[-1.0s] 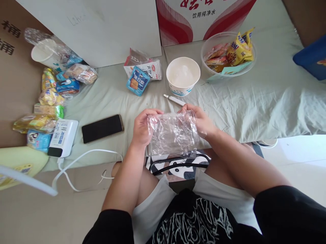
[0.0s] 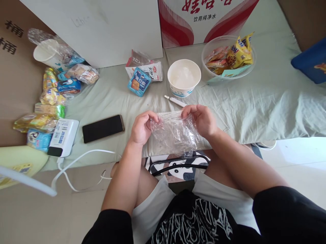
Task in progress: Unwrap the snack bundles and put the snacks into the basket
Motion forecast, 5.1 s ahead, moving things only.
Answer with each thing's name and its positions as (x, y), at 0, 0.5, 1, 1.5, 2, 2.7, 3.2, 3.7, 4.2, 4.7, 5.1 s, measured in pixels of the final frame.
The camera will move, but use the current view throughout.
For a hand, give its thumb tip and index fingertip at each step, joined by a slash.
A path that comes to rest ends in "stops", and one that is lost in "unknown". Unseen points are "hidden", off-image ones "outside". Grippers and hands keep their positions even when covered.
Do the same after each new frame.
clear plastic wrap: (173, 132) (170, 117) (169, 118) (169, 116) (175, 111) (171, 120) (204, 81) hidden hidden hidden hidden
clear plastic wrap: (70, 89) (70, 89) (70, 89) (70, 89) (70, 89) (70, 89) (70, 89) (70, 89) (70, 89) (74, 98) (130, 99)
bunch of blue and red snack packets: (69, 87) (69, 87) (69, 87) (69, 87) (69, 87) (69, 87) (69, 87) (69, 87) (69, 87) (74, 97) (133, 97)
left hand: (153, 115)/(155, 122) (164, 119)/(160, 109) (158, 116)/(154, 115) (158, 119)/(154, 114) (169, 123)/(166, 110) (171, 123)/(169, 118) (159, 118)/(161, 118) (149, 123)/(154, 125) (142, 127)/(147, 128) unknown
right hand: (191, 104)/(184, 118) (178, 114)/(186, 92) (181, 113)/(181, 111) (178, 114)/(183, 99) (176, 123)/(180, 122) (173, 122)/(177, 117) (198, 89)/(203, 86) (169, 85)/(171, 86) (110, 84)/(108, 84) (81, 100)/(69, 95) (132, 108)/(129, 94)

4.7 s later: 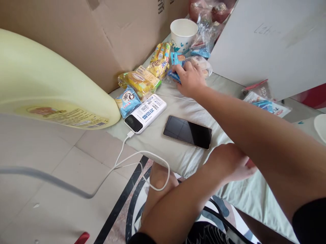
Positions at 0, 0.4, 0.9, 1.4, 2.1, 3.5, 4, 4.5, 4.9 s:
clear plastic wrap: (174, 77) (297, 138) (311, 172) (293, 158) (264, 143) (284, 169) (284, 164) (312, 180) (282, 202)
bunch of blue and red snack packets: (175, 76) (305, 139) (301, 170) (280, 156) (249, 138) (264, 166) (265, 160) (283, 166) (279, 173)
white utility knife: (292, 164) (292, 164) (292, 164) (281, 155) (307, 167) (293, 166) stops
right hand: (179, 83)/(173, 72) (288, 146)/(294, 130) (325, 184)/(307, 173) (299, 171)/(287, 164) outside/(308, 174) (285, 184)/(280, 175) outside/(320, 180) outside (304, 186)/(285, 179)

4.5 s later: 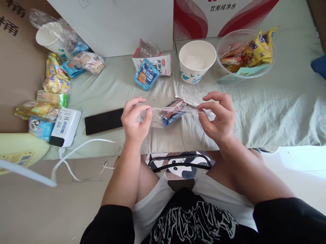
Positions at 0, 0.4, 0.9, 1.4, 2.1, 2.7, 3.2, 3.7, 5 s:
clear plastic wrap: (172, 114) (174, 139) (176, 143) (174, 135) (171, 129) (164, 126) (168, 125) (165, 126) (177, 117)
bunch of blue and red snack packets: (173, 112) (175, 118) (175, 123) (181, 110) (237, 58) (236, 56) (231, 60) hidden (237, 62)
left hand: (153, 110)/(150, 112) (158, 132)/(162, 131) (168, 118)/(165, 119) (164, 108)/(163, 110) (163, 109)/(160, 112) (157, 111)/(154, 115) (160, 111)/(156, 115) (160, 113)/(155, 118) (162, 113)/(160, 112)
right hand: (200, 111)/(195, 111) (188, 117)/(183, 119) (171, 134)/(170, 115) (185, 114)/(177, 107) (238, 49)/(241, 33) (263, 26)/(260, 27) (242, 46)/(240, 46) unknown

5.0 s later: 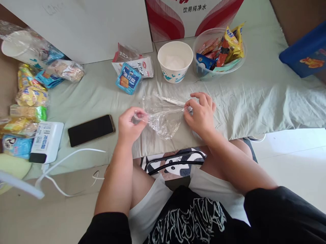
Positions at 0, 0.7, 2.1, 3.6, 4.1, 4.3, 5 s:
clear plastic wrap: (164, 119) (164, 121) (169, 125) (164, 121) (168, 127) (167, 126) (164, 131)
left hand: (148, 116)/(145, 115) (147, 118)/(133, 115) unknown
right hand: (187, 109)/(184, 107) (184, 116)/(183, 120) (193, 116)/(192, 124) (187, 122)/(179, 108) (172, 120)/(167, 107) (175, 117)/(174, 117) (170, 130)/(167, 111)

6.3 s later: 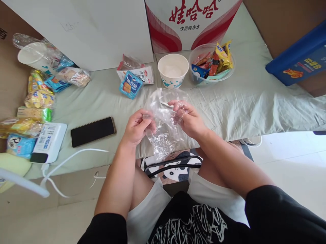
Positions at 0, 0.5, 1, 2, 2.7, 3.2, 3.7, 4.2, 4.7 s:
clear plastic wrap: (163, 125) (164, 133) (161, 128) (165, 120) (162, 124) (162, 124) (163, 122) (160, 118) (160, 120)
left hand: (155, 118)/(152, 117) (148, 115)/(148, 121) (152, 117)/(141, 109) (159, 118)/(158, 119) (153, 128)/(157, 127) (155, 129)/(158, 126) (153, 126)/(156, 125) (153, 119)/(152, 120) (148, 122)/(150, 119)
right hand: (171, 110)/(171, 112) (180, 109)/(175, 112) (166, 123)/(165, 109) (171, 125)/(165, 116) (168, 127)/(168, 120) (168, 126)/(168, 120) (169, 124)/(170, 120) (172, 117)/(170, 118) (175, 115)/(169, 114)

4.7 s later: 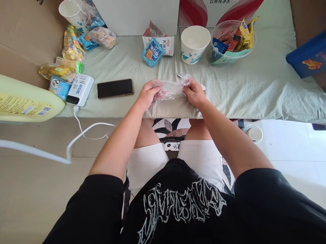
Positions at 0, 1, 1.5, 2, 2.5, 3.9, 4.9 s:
clear plastic wrap: (171, 89) (173, 96) (173, 96) (172, 97) (172, 97) (182, 115) (184, 129)
left hand: (161, 87)/(163, 86) (160, 98)/(166, 96) (160, 98)/(166, 96) (160, 98)/(166, 96) (160, 98)/(166, 96) (177, 111)/(191, 99) (184, 138)/(183, 125)
right hand: (185, 87)/(180, 86) (181, 92)/(183, 94) (180, 92)/(182, 94) (180, 92)/(183, 95) (180, 92)/(182, 95) (185, 118)/(186, 116) (183, 130)/(183, 129)

